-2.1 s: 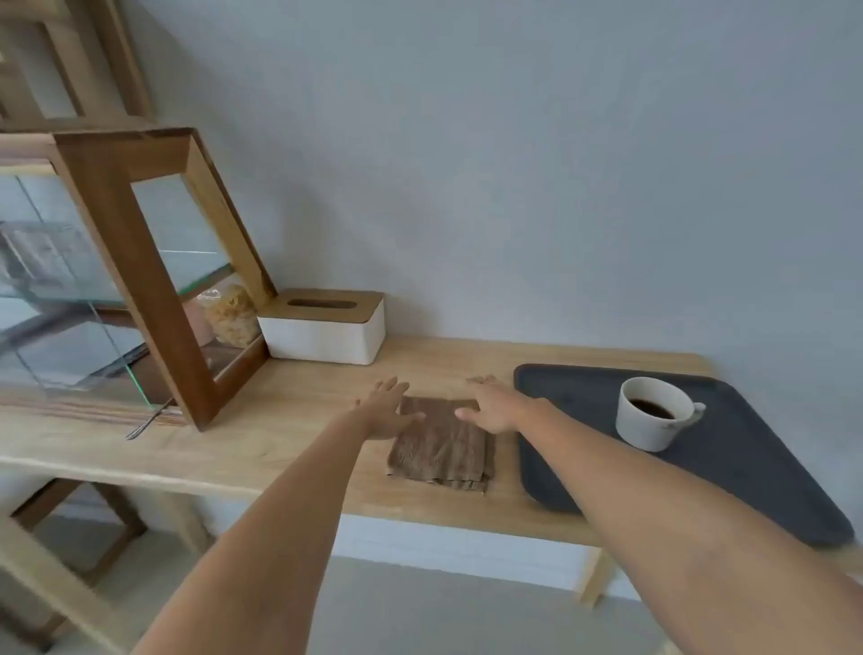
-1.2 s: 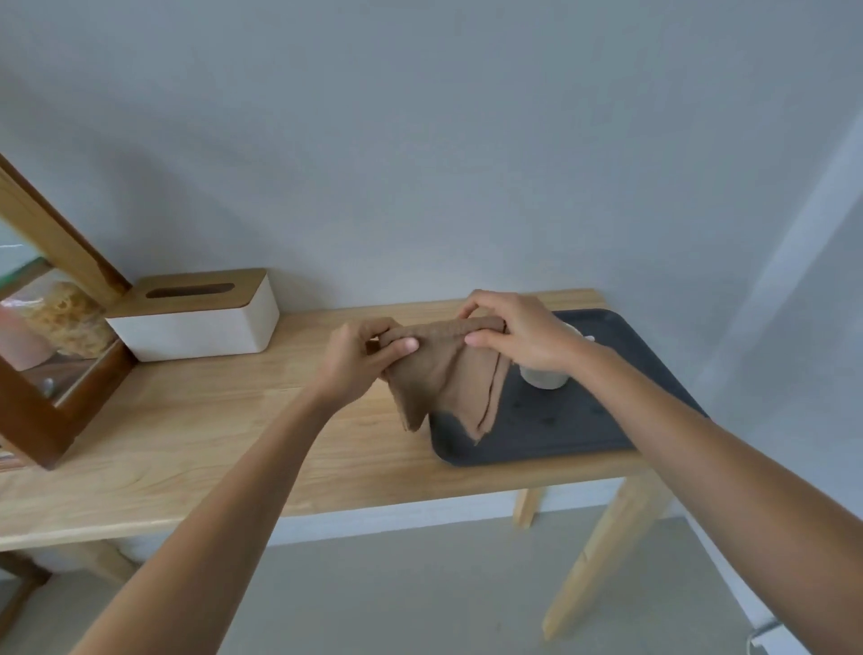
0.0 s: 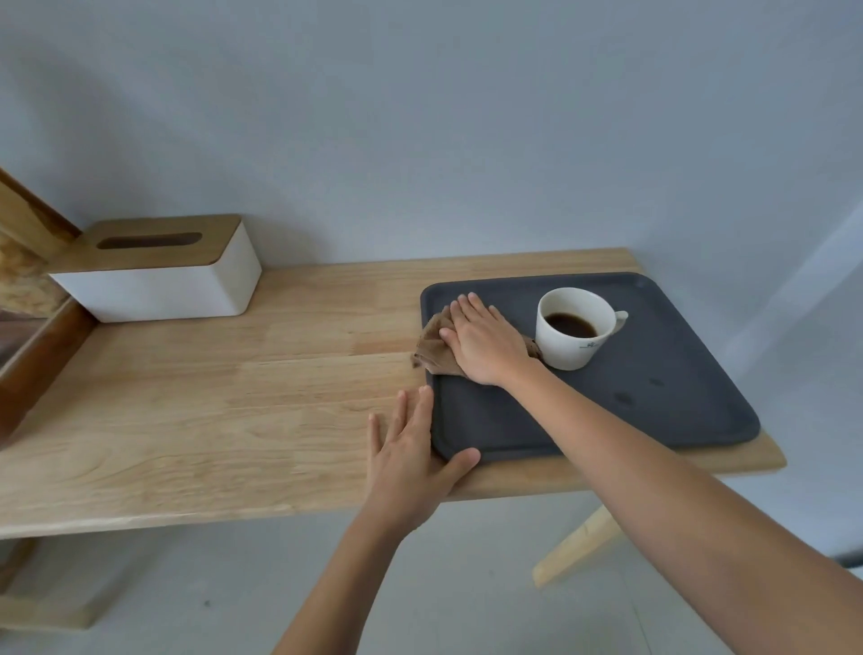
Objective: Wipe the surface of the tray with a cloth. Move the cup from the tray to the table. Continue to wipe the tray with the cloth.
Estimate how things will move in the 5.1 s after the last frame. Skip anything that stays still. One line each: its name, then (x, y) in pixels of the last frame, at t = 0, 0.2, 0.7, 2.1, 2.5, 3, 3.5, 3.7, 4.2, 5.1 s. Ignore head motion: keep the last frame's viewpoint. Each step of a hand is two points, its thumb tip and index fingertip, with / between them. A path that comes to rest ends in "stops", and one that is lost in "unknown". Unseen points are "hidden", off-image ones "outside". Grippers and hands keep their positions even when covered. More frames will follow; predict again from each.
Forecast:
brown cloth: (456, 346) (449, 320) (452, 331) (519, 408) (628, 406) (632, 407) (632, 407) (632, 407) (632, 407) (625, 389)
white cup of coffee: (573, 328) (573, 328) (573, 328) (573, 328) (573, 328) (573, 328) (562, 320) (524, 297) (464, 287) (466, 288)
left hand: (474, 442)/(423, 376) (473, 441)/(425, 377) (471, 439)/(424, 377) (471, 441)/(427, 382) (470, 439)/(428, 380) (525, 382)/(483, 322) (568, 347)/(538, 303) (528, 322)/(502, 280) (466, 309)/(443, 275) (513, 378)/(463, 344)
right hand: (446, 327)/(456, 301) (443, 299)/(452, 279) (443, 316)/(436, 300) (521, 410)/(506, 383) (634, 409)/(617, 381) (636, 361)/(642, 307) (583, 353)/(583, 301) (542, 329)/(542, 283) (480, 314)/(482, 273) (602, 387)/(574, 357)

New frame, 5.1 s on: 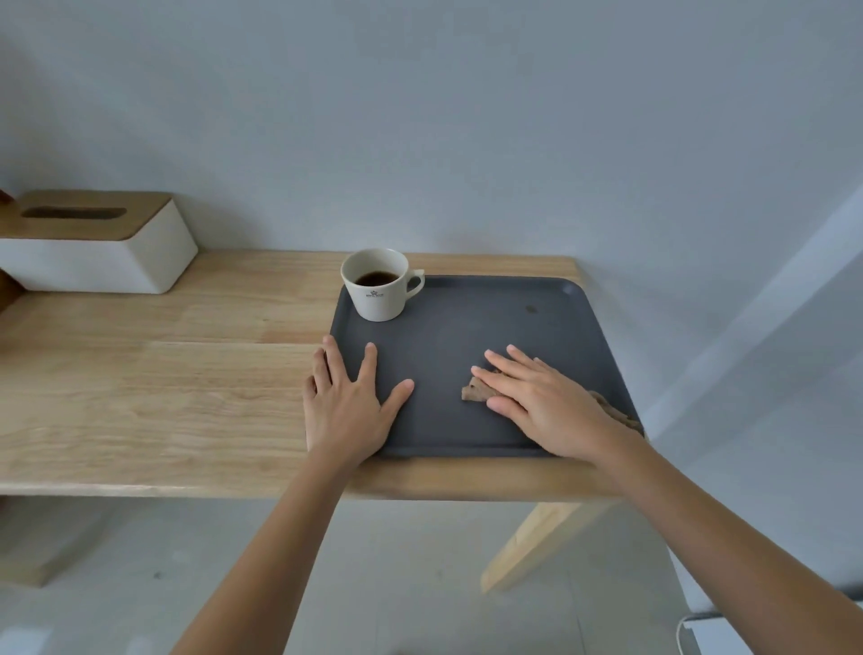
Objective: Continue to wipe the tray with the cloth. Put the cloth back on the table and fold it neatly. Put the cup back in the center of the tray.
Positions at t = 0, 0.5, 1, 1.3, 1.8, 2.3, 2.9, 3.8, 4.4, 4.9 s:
brown cloth: (533, 401) (535, 311) (510, 387) (547, 307) (513, 382) (523, 386) (428, 313) (220, 397) (227, 389) (227, 389)
left hand: (407, 379)/(368, 341) (406, 378)/(367, 340) (407, 378)/(370, 340) (407, 378)/(370, 341) (407, 377)/(371, 341) (492, 373)/(474, 315) (371, 281)/(358, 288) (168, 425)/(214, 356) (265, 333)/(265, 272) (364, 307)/(364, 276)
right hand: (493, 396)/(476, 364) (490, 298)/(492, 275) (477, 378)/(466, 343) (521, 300)/(526, 284) (482, 367)/(477, 340) (515, 343)/(523, 344) (477, 282)/(473, 268) (240, 425)/(272, 351) (345, 304)/(365, 269) (389, 314)/(403, 269)

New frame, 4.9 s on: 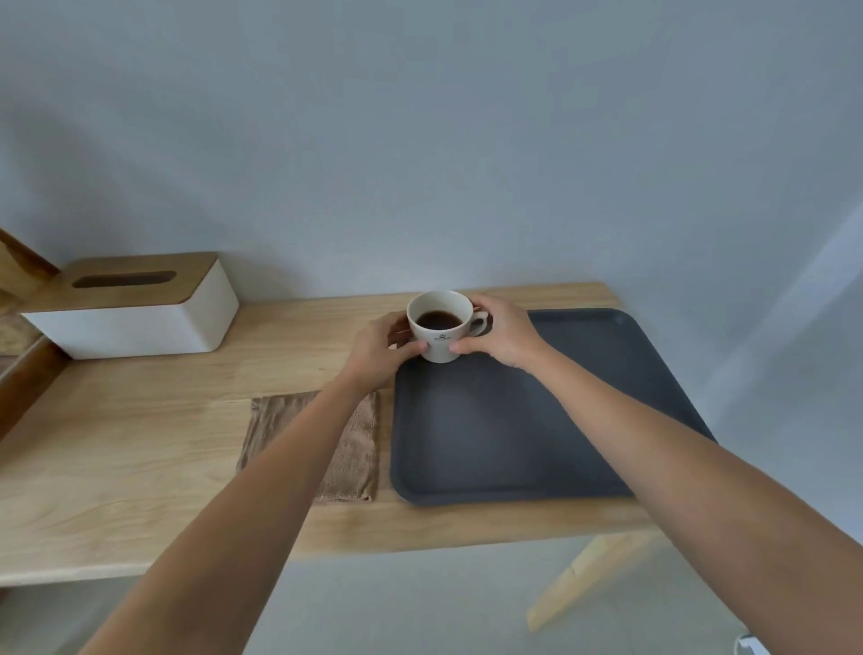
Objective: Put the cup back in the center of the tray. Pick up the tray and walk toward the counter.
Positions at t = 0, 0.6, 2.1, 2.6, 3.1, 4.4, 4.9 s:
white cup of coffee: (440, 325) (535, 349) outside stops
dark gray tray: (539, 402) (539, 402) (643, 420) outside outside outside outside
left hand: (424, 349)/(418, 319) (524, 373)/(508, 337) (507, 347)/(504, 325) outside/(861, 408) outside outside outside
right hand: (451, 354)/(456, 309) (552, 377)/(550, 330) (850, 432)/(835, 406) outside unknown

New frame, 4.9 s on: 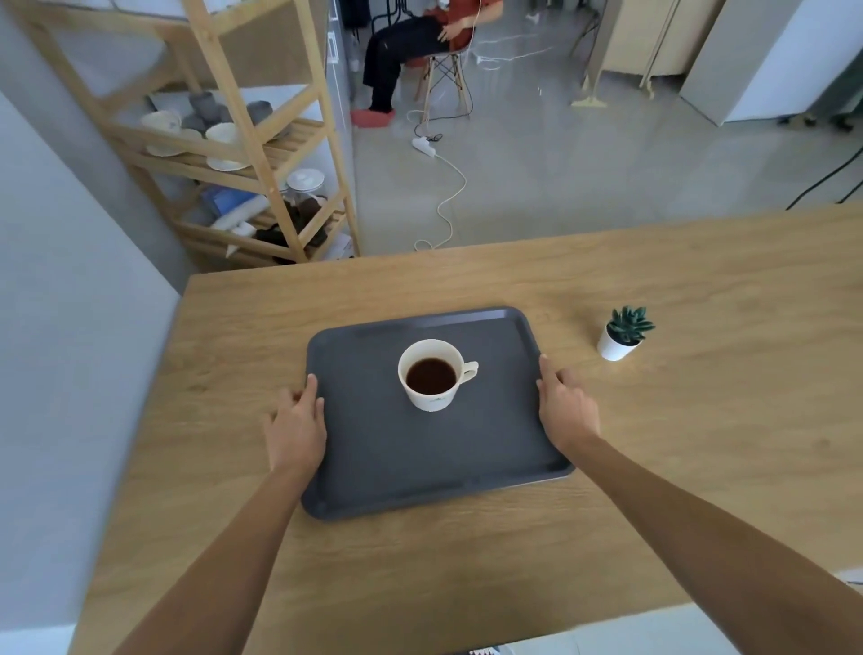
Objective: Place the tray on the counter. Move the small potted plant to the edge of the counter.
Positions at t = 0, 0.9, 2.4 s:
small succulent in white pot: (622, 335) (622, 335) (205, 297)
left hand: (316, 400)/(308, 379) (591, 332)/(588, 321) (181, 302)/(199, 301)
right hand: (542, 382)/(546, 357) (651, 356)/(644, 337) (218, 304)/(213, 289)

